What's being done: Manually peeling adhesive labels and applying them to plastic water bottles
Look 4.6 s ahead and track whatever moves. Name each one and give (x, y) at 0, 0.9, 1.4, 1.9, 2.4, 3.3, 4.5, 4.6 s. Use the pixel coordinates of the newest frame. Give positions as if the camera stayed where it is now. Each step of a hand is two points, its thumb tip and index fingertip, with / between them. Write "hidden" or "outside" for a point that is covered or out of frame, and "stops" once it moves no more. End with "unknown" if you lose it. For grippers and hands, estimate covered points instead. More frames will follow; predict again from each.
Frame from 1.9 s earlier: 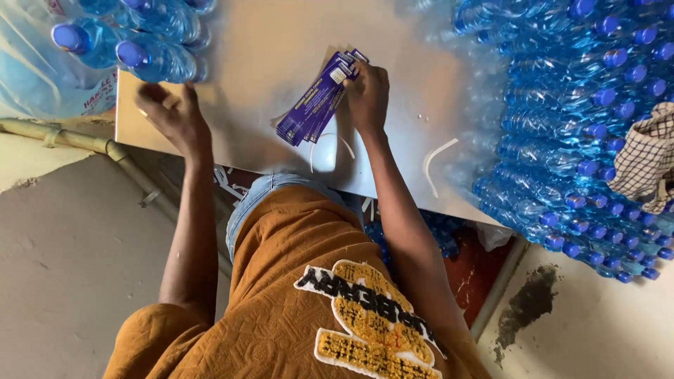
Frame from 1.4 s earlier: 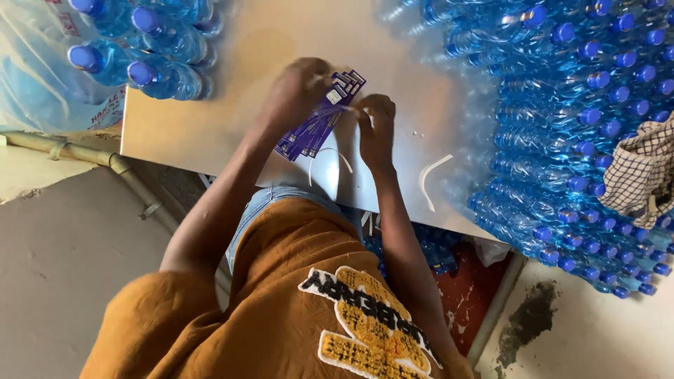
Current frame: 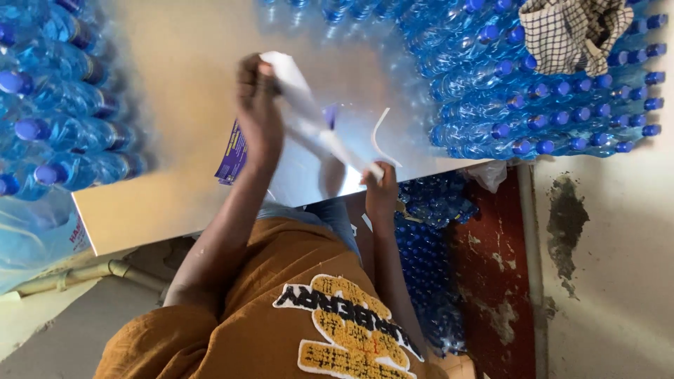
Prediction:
blue plastic water bottle: hidden hidden hidden hidden (331, 147) (341, 137) (336, 142) (336, 142)
purple bottle label: (300, 100) (371, 197) (591, 250) (415, 173) (368, 134) (335, 173) (325, 168) (324, 168)
left hand: (268, 70)/(270, 66) (390, 174)/(384, 166) (343, 183)/(347, 161) unknown
right hand: (367, 173)/(371, 167) (382, 181)/(382, 177) (603, 299)/(594, 290) (425, 205)/(439, 209) (398, 162)/(398, 161) (359, 174)/(355, 180) (350, 170)/(347, 176) (349, 169)/(345, 175)

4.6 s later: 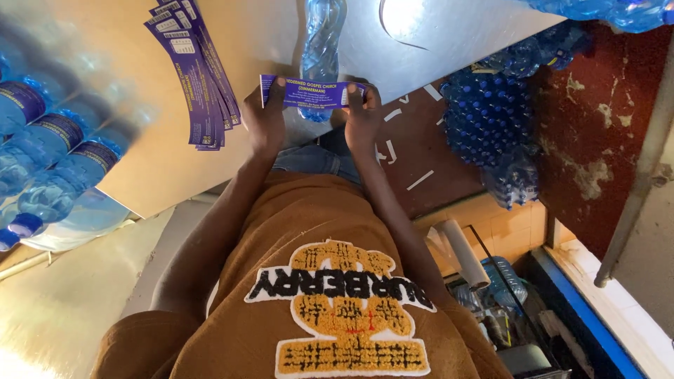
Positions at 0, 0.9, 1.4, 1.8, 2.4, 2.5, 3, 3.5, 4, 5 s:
blue plastic water bottle: (321, 48) (288, 46) (272, 45) (272, 48) (299, 96) (309, 104) (342, 184) (336, 197) (230, 175) (89, 226)
purple bottle label: (314, 94) (265, 78) (256, 79) (251, 88) (271, 131) (269, 129) (306, 192) (313, 207) (232, 174) (111, 203)
left hand: (287, 72)/(290, 95) (265, 80)/(271, 67) (244, 79)/(268, 69) (270, 93)/(237, 75) (274, 117)/(256, 84) (281, 122)/(270, 81) (296, 191)/(287, 170) (293, 189)/(296, 165) (267, 183)/(217, 153) (113, 195)/(77, 224)
right hand: (351, 83)/(350, 88) (308, 75)/(302, 69) (285, 76)/(295, 62) (257, 28)/outside (331, 56)/(285, 27) (363, 68)/(295, 42) (459, 97)/(354, 107) (441, 101)/(342, 127) (297, 162)/(234, 110) (215, 66)/(217, 22)

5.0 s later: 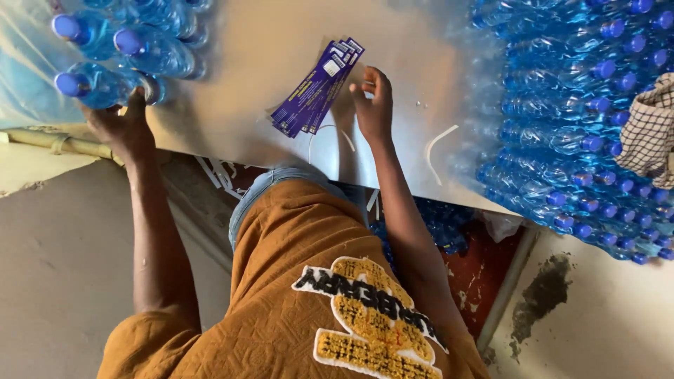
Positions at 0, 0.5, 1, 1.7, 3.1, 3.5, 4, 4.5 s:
purple bottle label: (311, 93) (304, 85) (326, 101) (443, 175) (464, 174) (477, 156) (446, 228) (462, 336)
left hand: (139, 87)/(81, 74) (238, 99)/(232, 103) (378, 65)/(389, 44) (451, 192)/(452, 170) (459, 170)/(456, 168) (450, 159)/(467, 152) (453, 235)/(452, 221) (404, 226)/(401, 217)
right hand: (354, 84)/(365, 68) (339, 64)/(340, 65) (383, 93)/(377, 78) (429, 173)/(434, 165) (458, 210)/(458, 203) (393, 230)/(394, 226) (452, 233)/(450, 227) (476, 375)/(476, 370)

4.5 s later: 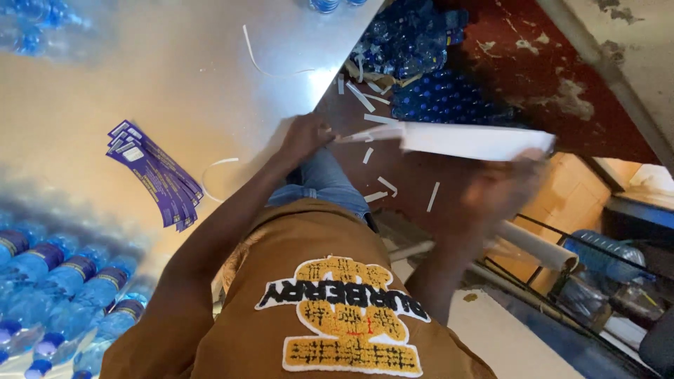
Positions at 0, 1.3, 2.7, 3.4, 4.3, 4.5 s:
blue plastic water bottle: hidden (257, 109) (267, 124) (268, 126) (264, 128) (259, 128)
purple bottle label: (474, 142) (258, 111) (268, 152) (268, 152) (258, 153) (249, 151)
left hand: (338, 133)/(331, 130) (287, 135)/(254, 112) (253, 143)/(248, 146) (255, 146)/(250, 149) (263, 153)/(253, 145) (246, 151)/(245, 142)
right hand: (516, 160)/(512, 156) (290, 120)/(300, 95) (303, 140)/(304, 143) (299, 139)/(299, 141) (286, 137)/(284, 144) (276, 138)/(271, 143)

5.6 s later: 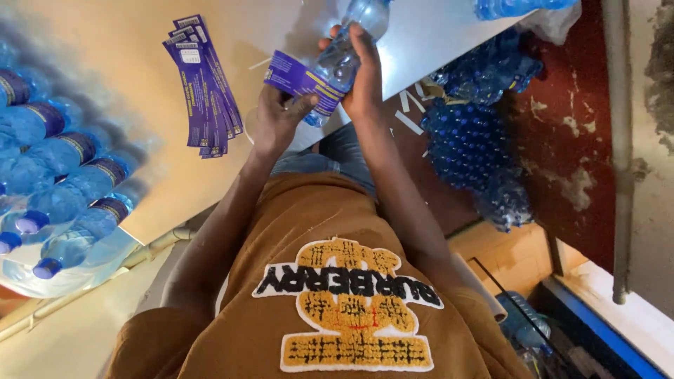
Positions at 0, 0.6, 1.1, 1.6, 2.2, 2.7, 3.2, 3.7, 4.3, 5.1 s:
blue plastic water bottle: (342, 58) (389, 68) (402, 113) (264, 99) (133, 208) (116, 218) (109, 214) stops
purple bottle label: (303, 84) (348, 111) (365, 154) hidden hidden (137, 190) stops
purple bottle label: (196, 93) (196, 93) (196, 93) (196, 93) (196, 93) (213, 87) (199, 117) (230, 57) (257, 85) (281, 84)
purple bottle label: hidden hidden hidden hidden hidden hidden hidden hidden (248, 135) (199, 98)
left hand: (319, 95)/(302, 72) (362, 116)/(341, 80) (365, 135)/(355, 115) (304, 150)/(237, 111) (155, 184)/(120, 215) (149, 208)/(124, 227) (175, 52)/(183, 38) (213, 46)/(206, 31) (239, 86)/(228, 52) (195, 60)/(170, 46)
right hand: (354, 31)/(340, 26) (462, 48)/(399, 27) (473, 63)/(407, 56) (262, 112)/(256, 57) (197, 137)/(192, 111) (207, 48)/(208, 36) (196, 57)/(180, 68) (230, 43)/(234, 52) (243, 56)/(252, 67) (280, 63)/(284, 58)

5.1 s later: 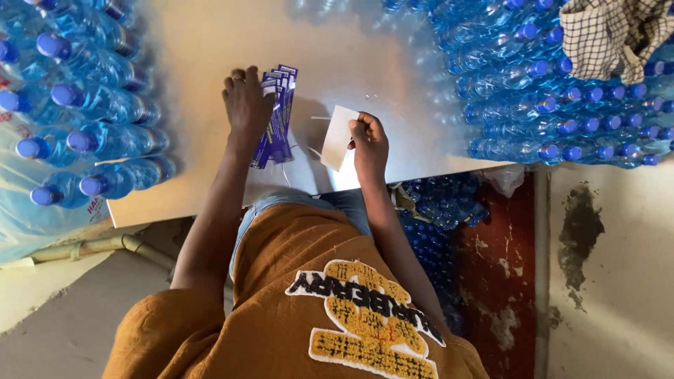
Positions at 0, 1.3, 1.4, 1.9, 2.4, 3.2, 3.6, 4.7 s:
purple bottle label: (339, 137) (384, 152) (392, 148) (395, 125) (414, 112) (444, 190) (440, 212) (509, 244)
left hand: (275, 96)/(264, 79) (400, 135)/(399, 138) (406, 145)/(405, 145) (386, 116)/(385, 115) (409, 111)/(416, 103) (453, 194)/(456, 185) (466, 204)/(461, 197) (459, 173)/(456, 144)
right hand: (353, 122)/(355, 120) (404, 147)/(399, 145) (412, 144)/(408, 140) (416, 148)/(429, 140) (407, 204)/(414, 193) (469, 196)/(466, 194) (465, 209)/(460, 207) (543, 285)/(527, 266)

